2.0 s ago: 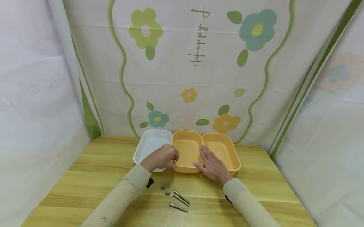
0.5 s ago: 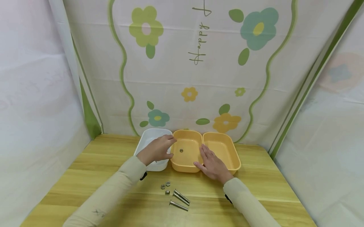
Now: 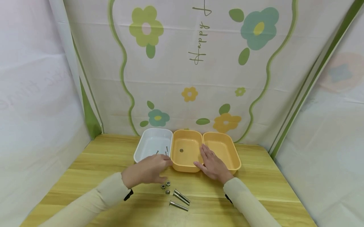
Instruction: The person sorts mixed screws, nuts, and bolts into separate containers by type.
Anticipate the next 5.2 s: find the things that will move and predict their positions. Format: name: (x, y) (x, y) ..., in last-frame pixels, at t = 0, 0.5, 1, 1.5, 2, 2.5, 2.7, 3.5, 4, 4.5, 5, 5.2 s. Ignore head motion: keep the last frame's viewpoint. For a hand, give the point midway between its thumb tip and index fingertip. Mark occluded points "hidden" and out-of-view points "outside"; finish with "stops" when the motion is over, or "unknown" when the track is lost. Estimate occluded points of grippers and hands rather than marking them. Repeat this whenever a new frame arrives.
metal hex nut: (163, 187) (163, 187) (163, 186) (161, 188) (165, 184) (171, 166) (174, 158) (179, 149) (183, 149) (187, 149) stops
left hand: (168, 174) (163, 191) (161, 190) (160, 192) (164, 189) (169, 169) (172, 162) (180, 152) (186, 147) (183, 148) (178, 162) (175, 168)

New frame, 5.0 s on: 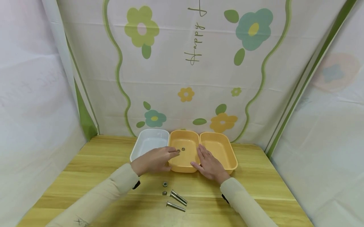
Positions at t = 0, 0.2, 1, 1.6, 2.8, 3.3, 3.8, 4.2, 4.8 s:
metal hex nut: (165, 184) (165, 184) (165, 183) (164, 185) (175, 168) (182, 155) (181, 148) stops
left hand: (175, 163) (172, 169) (165, 189) (163, 188) (174, 172) (180, 159) (181, 151) (183, 151) (183, 140)

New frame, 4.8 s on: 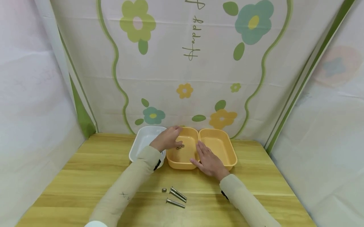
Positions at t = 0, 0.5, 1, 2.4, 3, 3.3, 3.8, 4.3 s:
metal hex nut: (164, 190) (164, 190) (164, 190) (164, 189) (165, 173) (165, 162) (171, 142) (176, 138)
left hand: (182, 138) (177, 147) (172, 167) (162, 193) (165, 179) (166, 166) (172, 147) (178, 143)

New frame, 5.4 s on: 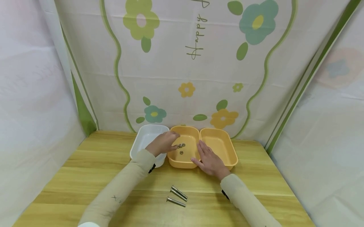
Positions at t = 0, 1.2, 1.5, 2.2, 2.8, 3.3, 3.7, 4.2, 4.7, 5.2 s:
long silver bolt: (176, 202) (176, 202) (176, 202) (176, 202) (176, 202) (176, 202) (176, 203) (179, 200) (185, 188) (193, 170)
left hand: (178, 143) (172, 168) (171, 180) (167, 204) (169, 205) (169, 205) (168, 204) (172, 200) (178, 188) (185, 170)

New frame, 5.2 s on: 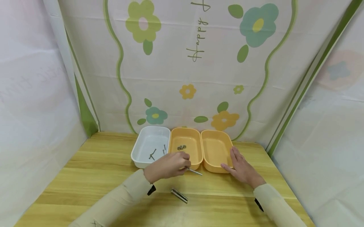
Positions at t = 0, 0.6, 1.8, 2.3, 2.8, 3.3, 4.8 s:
long silver bolt: (193, 171) (203, 157) (215, 154) (217, 157) stops
left hand: (186, 171) (195, 158) (210, 155) (210, 148) (200, 151) (189, 170) (170, 195)

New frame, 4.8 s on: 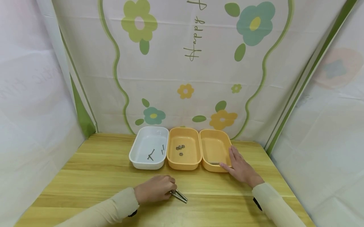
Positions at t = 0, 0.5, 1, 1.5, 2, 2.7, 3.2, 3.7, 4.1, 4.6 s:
long silver bolt: (178, 197) (175, 199) (176, 193) (178, 180) (187, 166) (202, 154) (207, 150) (208, 155) (220, 156) (220, 156)
left hand: (169, 196) (165, 199) (165, 193) (168, 180) (177, 166) (193, 155) (199, 152) (206, 152) (203, 151) (193, 165)

